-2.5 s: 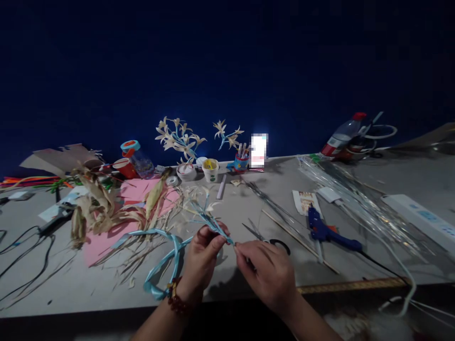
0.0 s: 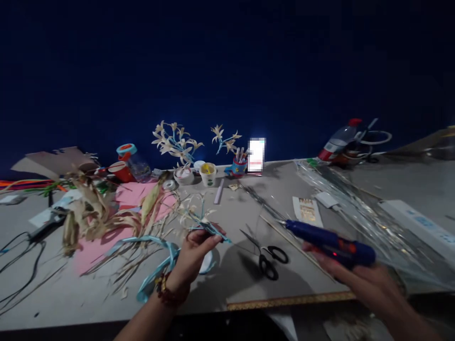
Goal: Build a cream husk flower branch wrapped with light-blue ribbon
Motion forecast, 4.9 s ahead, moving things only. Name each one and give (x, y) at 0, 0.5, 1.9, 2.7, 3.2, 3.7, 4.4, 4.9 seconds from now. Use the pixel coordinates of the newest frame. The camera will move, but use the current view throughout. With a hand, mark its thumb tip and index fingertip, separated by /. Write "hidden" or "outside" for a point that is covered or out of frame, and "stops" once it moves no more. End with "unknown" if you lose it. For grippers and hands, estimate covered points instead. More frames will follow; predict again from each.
cream husk flower branch with light-blue stem: (204, 224) (200, 229) (203, 232) (201, 231) (200, 233) (199, 234) (199, 233) (199, 226)
blue hot glue gun: (328, 244) (275, 269) (280, 277) (286, 278) (288, 280) (288, 286) (289, 288) (316, 247)
left hand: (220, 236)/(221, 234) (217, 242)/(217, 239) (222, 244)/(221, 244) (219, 244)/(221, 245) (217, 245)/(221, 244) (217, 246)/(219, 245) (216, 244)/(219, 244) (214, 236)/(213, 235)
right hand: (321, 251)/(317, 245) (269, 274)/(268, 276) (275, 292)/(278, 284) (283, 293)/(287, 288) (286, 300)/(288, 292) (289, 311)/(284, 290) (290, 310)/(286, 288) (317, 257)/(314, 243)

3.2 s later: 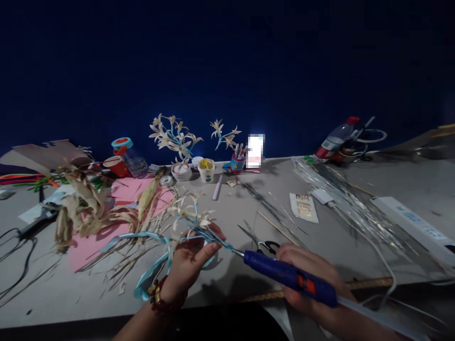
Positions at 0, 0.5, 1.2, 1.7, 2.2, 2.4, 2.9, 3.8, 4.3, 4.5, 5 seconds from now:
blue hot glue gun: (289, 275) (289, 280) (290, 282) (312, 242) (317, 227) (319, 230) stops
left hand: (217, 240)/(220, 239) (217, 241)/(219, 241) (216, 240)/(219, 240) (214, 232)/(213, 231) (217, 232)/(218, 231) (222, 233)/(225, 233) (226, 242)/(226, 240) (228, 244)/(231, 244) (230, 244)/(230, 245) (227, 242)/(227, 241) (227, 240)/(225, 237)
right hand: (287, 294)/(288, 286) (290, 304)/(284, 283) (290, 304)/(285, 282) (314, 252)/(312, 238) (326, 231)/(319, 223) (290, 253)/(291, 254) (246, 253)/(243, 255) (249, 248)/(252, 254) (256, 255)/(252, 257) (256, 259)/(245, 258) (253, 253)/(242, 246)

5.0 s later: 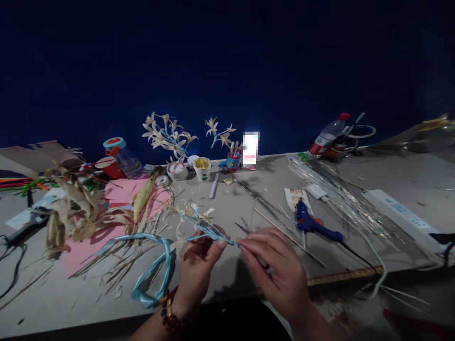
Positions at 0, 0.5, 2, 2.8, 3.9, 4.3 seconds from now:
cream husk flower branch with light-blue stem: (203, 228) (205, 229) (207, 231) (208, 233) (202, 250) (208, 242)
left hand: (223, 238)/(222, 235) (225, 241)/(228, 241) (229, 243)/(230, 242) (233, 244)/(234, 247) (227, 258)/(221, 261) (228, 262)/(230, 264)
right hand: (249, 250)/(238, 243) (243, 248)/(239, 252) (243, 248)/(244, 251) (257, 255)/(251, 258) (245, 266)/(247, 273) (247, 281)/(250, 275)

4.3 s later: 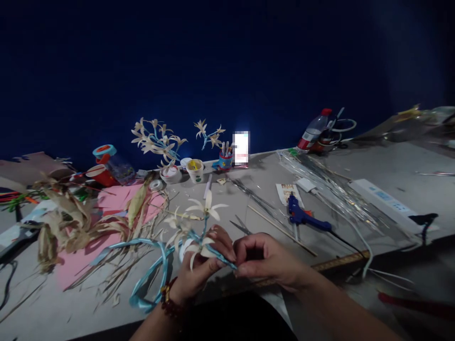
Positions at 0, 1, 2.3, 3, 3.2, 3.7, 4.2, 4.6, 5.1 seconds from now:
cream husk flower branch with light-blue stem: (200, 241) (206, 230) (200, 220) (190, 216) (190, 214) (189, 205) (189, 201) (189, 200) (196, 200)
blue hot glue gun: (303, 217) (303, 217) (303, 217) (303, 217) (303, 217) (303, 217) (298, 213) (313, 203) hidden
left hand: (220, 258)/(224, 260) (221, 245)/(225, 240) (215, 237)/(217, 236) (207, 233)/(211, 230) (207, 232)/(210, 230) (206, 217)/(208, 216) (205, 215)/(205, 213) (205, 215)/(205, 212) (212, 212)/(215, 210)
right hand: (237, 274)/(242, 269) (234, 258)/(237, 255) (249, 235)/(252, 250) (235, 228)/(238, 238) (233, 231)/(234, 237) (227, 232)/(225, 244) (316, 227)/(303, 210) (315, 211)/(311, 202) unknown

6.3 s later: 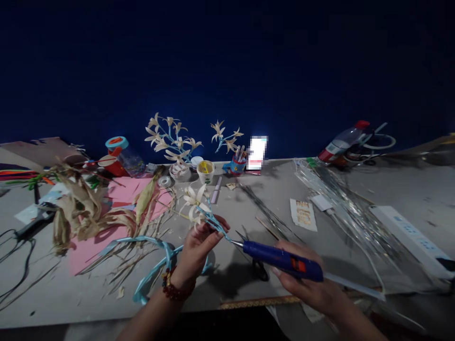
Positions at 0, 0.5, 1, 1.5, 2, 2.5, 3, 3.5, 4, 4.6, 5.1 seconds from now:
cream husk flower branch with light-blue stem: (207, 214) (207, 215) (207, 214) (199, 212) (201, 213) (194, 213) (197, 212) (197, 215) (191, 219) (188, 226) (191, 224)
blue hot glue gun: (283, 260) (286, 263) (286, 266) (317, 235) (327, 245) stops
thin wooden stick: (274, 234) (274, 234) (274, 234) (274, 234) (274, 234) (283, 244) (272, 253) (259, 248) (259, 247) (260, 250) (262, 250)
left hand: (221, 231)/(224, 230) (221, 232)/(223, 231) (221, 231)/(224, 229) (216, 230)/(216, 227) (218, 232)/(219, 228) (210, 230)/(210, 225) (209, 226)/(209, 225) (211, 232)/(210, 230) (210, 233)/(213, 233) (210, 239)/(212, 239) (211, 240)/(217, 241)
right hand: (275, 265)/(278, 268) (276, 269)/(278, 267) (276, 273)/(275, 265) (315, 246)/(311, 234) (338, 255)/(326, 238) (289, 245)/(288, 250) (275, 248)/(265, 241) (276, 254)/(258, 247) (276, 255)/(258, 248) (270, 251)/(259, 252) (269, 248)/(259, 250)

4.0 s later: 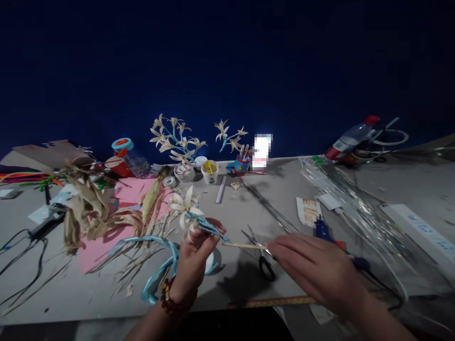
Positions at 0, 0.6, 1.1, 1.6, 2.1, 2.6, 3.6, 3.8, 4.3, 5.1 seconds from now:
cream husk flower branch with light-blue stem: (198, 219) (195, 226) (198, 224) (202, 226) (203, 226) (203, 229) (198, 230) (194, 232) (189, 235) (188, 208)
thin wooden stick: (267, 247) (273, 252) (279, 252) (282, 252) (285, 251) (287, 254) (281, 262) (280, 267) (275, 277) (293, 240)
left hand: (217, 233)/(219, 232) (217, 239)/(219, 239) (219, 239)/(224, 241) (218, 242)/(224, 244) (220, 244)/(226, 247) (221, 247)/(229, 250) (216, 248)/(223, 249) (215, 247)/(221, 247) (214, 250)/(218, 250) (208, 225)/(209, 222)
right hand: (285, 255)/(266, 248) (279, 251)/(267, 252) (277, 248)/(267, 250) (273, 247)/(266, 249) (273, 248)/(265, 249) (274, 250)/(265, 251) (265, 251)/(261, 258) (264, 254)/(262, 264) (257, 263)/(258, 272) (284, 238)/(281, 237)

